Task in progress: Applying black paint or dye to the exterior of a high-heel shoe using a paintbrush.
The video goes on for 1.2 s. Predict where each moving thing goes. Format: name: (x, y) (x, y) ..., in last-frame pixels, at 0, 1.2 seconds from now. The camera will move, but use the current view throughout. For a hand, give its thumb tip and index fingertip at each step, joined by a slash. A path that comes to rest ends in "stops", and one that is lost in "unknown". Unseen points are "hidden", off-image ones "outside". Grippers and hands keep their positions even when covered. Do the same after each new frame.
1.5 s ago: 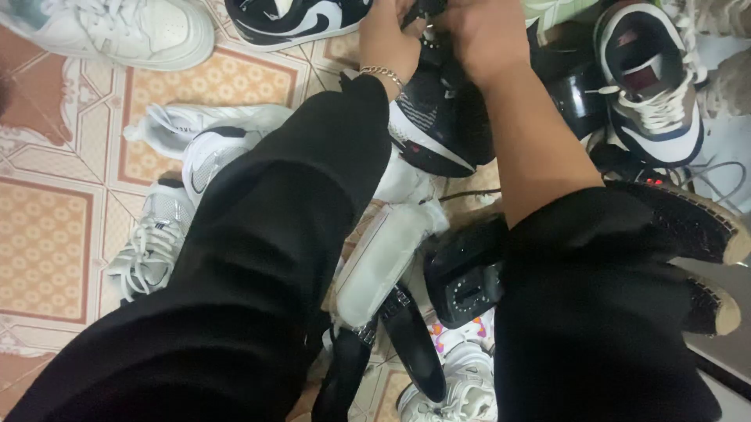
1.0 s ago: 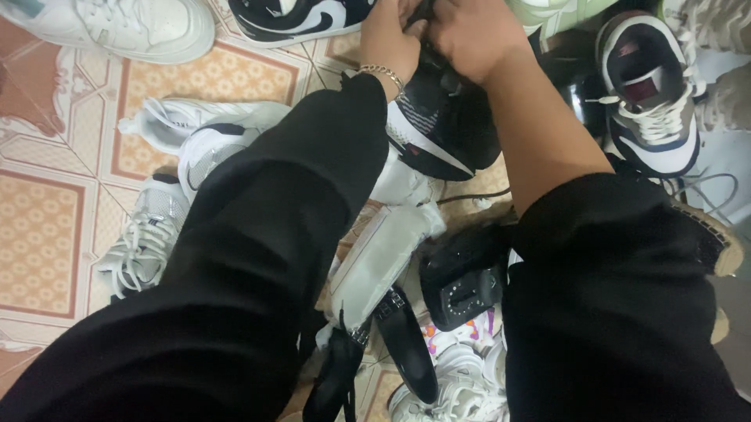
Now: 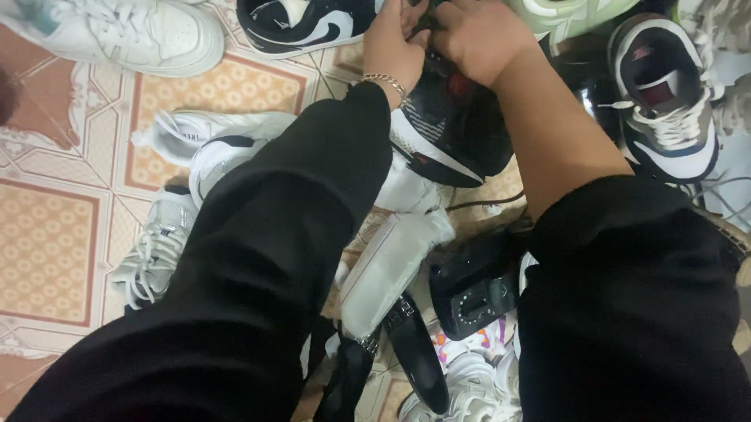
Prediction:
left hand: (425, 32)/outside (420, 35)/(416, 12)
right hand: (449, 44)/(446, 44) (428, 38)/(455, 24)

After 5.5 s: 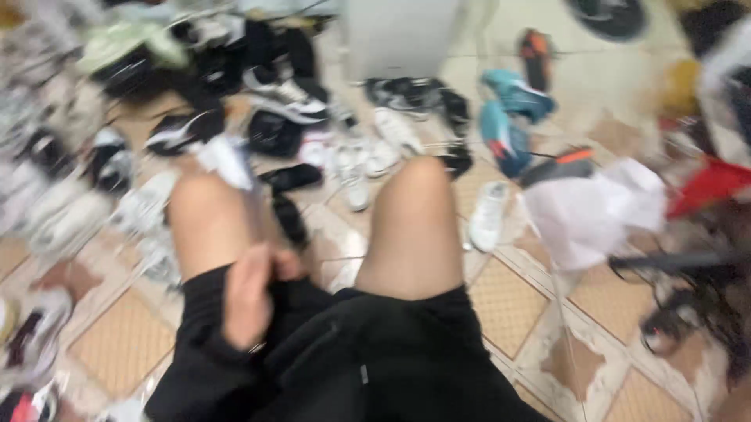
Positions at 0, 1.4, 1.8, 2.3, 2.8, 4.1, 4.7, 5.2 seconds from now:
black high-heel shoe with buckle: (289, 219) (269, 220) (266, 223) (330, 153) (331, 132) (295, 124) (297, 123) (291, 121)
blue-handled paintbrush: hidden (404, 143) (417, 146) (409, 139) (399, 131) (396, 186) (392, 187) (419, 171)
left hand: (260, 254)/(284, 266) (290, 249)/(282, 238) (283, 238)/(277, 234) (276, 198)/(283, 171) (285, 150)/(299, 124) (250, 122)/(269, 133) (254, 122)/(270, 134) (246, 122)/(265, 133)
right hand: (646, 304)/(656, 281) (382, 122)/(378, 119) (399, 123)/(388, 129) (368, 99)/(349, 98) (374, 100)/(363, 88) (388, 186)/(389, 185) (386, 187)/(388, 186) (407, 169)/(411, 167)

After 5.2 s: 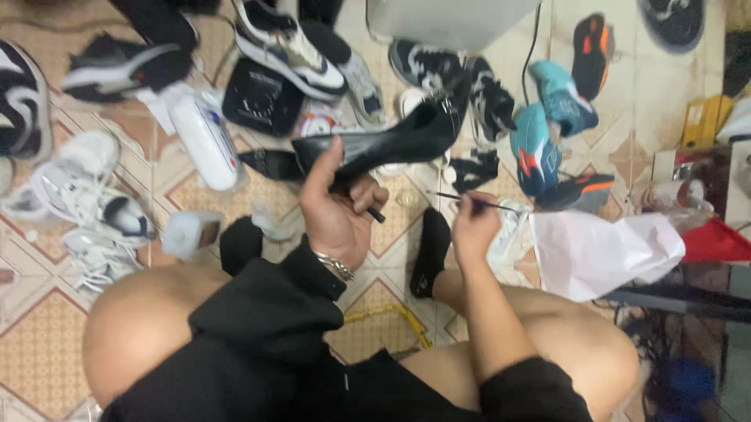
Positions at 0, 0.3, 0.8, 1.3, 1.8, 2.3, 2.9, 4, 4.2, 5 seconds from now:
black high-heel shoe with buckle: (385, 143) (399, 133) (378, 133) (375, 126) (369, 127) (379, 131) (366, 133) (358, 127) (359, 124) (353, 132)
blue-handled paintbrush: (481, 203) (614, 188) (491, 227) (465, 273) (486, 254) (494, 253) (509, 268) (503, 272) (485, 265) (493, 234)
left hand: (331, 142)/(352, 160) (282, 142)/(362, 150) (277, 157)/(347, 153) (287, 160)/(339, 139) (284, 164)/(327, 138) (305, 155)/(349, 133) (313, 158)/(340, 120) (307, 150)/(331, 117) (305, 149)/(333, 116) (296, 145)/(342, 139)
right hand: (468, 195)/(473, 194) (634, 191)/(638, 195) (485, 217)/(510, 224) (451, 246)/(476, 267) (461, 238)/(480, 260) (477, 235)/(498, 256) (490, 246)/(513, 271) (476, 242)/(501, 265) (468, 241)/(493, 262) (478, 216)/(511, 232)

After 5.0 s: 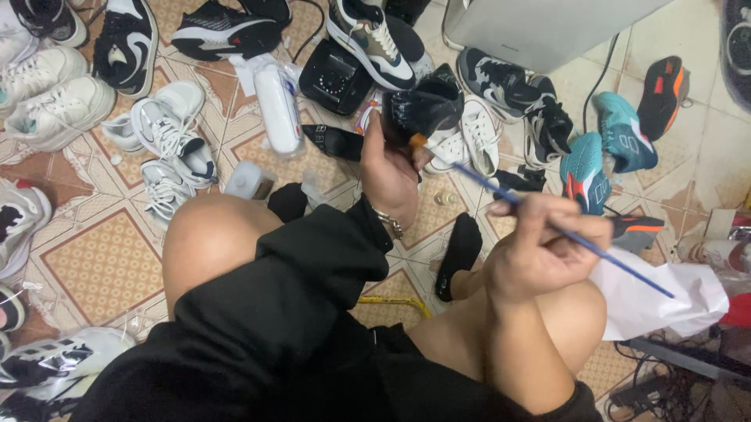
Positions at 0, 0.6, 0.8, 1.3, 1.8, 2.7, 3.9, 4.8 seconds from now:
black high-heel shoe with buckle: (422, 109) (427, 111) (440, 110) (443, 104) (447, 109) (441, 108) stops
blue-handled paintbrush: (541, 217) (556, 212) (525, 230) (551, 223) (532, 237) (602, 218) (559, 244) (575, 241)
right hand: (529, 197)/(558, 217) (544, 191)/(561, 214) (515, 200)/(544, 220) (537, 199)/(563, 224) (516, 220)/(545, 241) (589, 193)/(604, 224) (555, 214)/(580, 241) (556, 224)/(579, 248)

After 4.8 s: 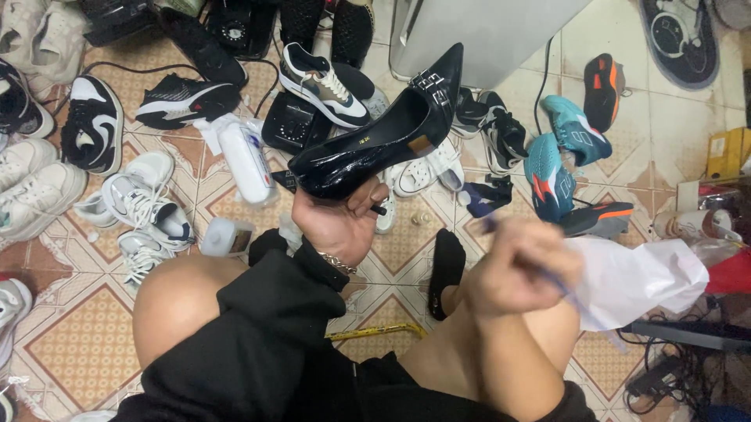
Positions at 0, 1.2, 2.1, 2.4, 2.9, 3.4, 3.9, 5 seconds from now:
black high-heel shoe with buckle: (378, 138) (383, 145) (387, 140) (390, 139) (397, 143) (396, 147) (410, 144) (400, 146)
blue-handled paintbrush: (516, 240) (538, 238) (493, 258) (487, 255) (485, 263) (523, 231) (581, 210) (554, 230)
left hand: (312, 163)/(350, 159) (306, 166)/(351, 147) (316, 168)/(353, 148) (322, 166)/(358, 144) (328, 161)/(368, 144) (328, 161)/(361, 135) (399, 179)/(389, 134) (390, 180)/(392, 177)
right hand: (497, 227)/(521, 246) (517, 218)/(543, 242) (485, 235)/(511, 250) (481, 234)/(508, 249) (477, 244)/(505, 255) (517, 212)/(534, 232) (569, 192)/(592, 206) (534, 205)/(560, 222)

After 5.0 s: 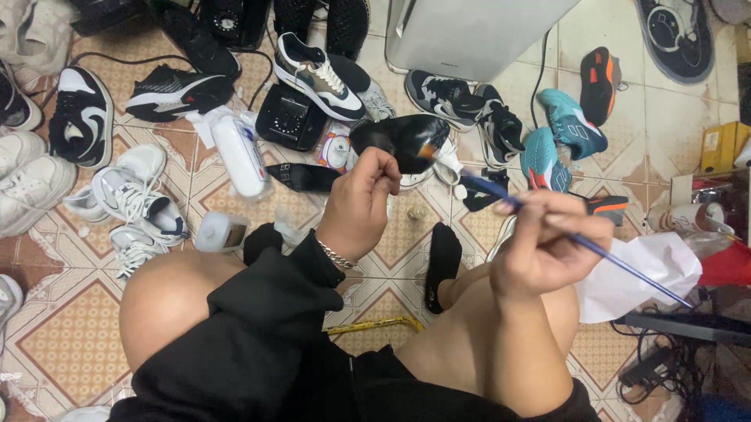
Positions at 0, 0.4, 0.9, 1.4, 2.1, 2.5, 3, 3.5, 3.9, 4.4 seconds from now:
black high-heel shoe with buckle: (399, 141) (400, 140) (399, 140) (398, 138) (392, 154) (354, 159) (347, 127) (348, 129) stops
blue-handled paintbrush: (555, 227) (575, 221) (544, 241) (550, 229) (586, 214) (575, 216) (554, 266) (552, 259) (567, 276) (566, 229)
left hand: (388, 175)/(390, 172) (389, 176)/(393, 173) (391, 172)/(379, 167) (387, 169)/(375, 165) (367, 176)/(358, 146) (325, 153)/(334, 149) (313, 142)/(327, 184) (302, 137)/(332, 182) (302, 137)/(331, 181) (308, 139)/(334, 179)
right hand: (535, 201)/(561, 219) (549, 196)/(572, 217) (519, 211)/(553, 228) (524, 202)/(550, 221) (567, 188)/(588, 203) (558, 196)/(579, 207) (517, 244)/(544, 252) (518, 236)/(545, 248) (521, 251)/(548, 259) (538, 207)/(558, 222)

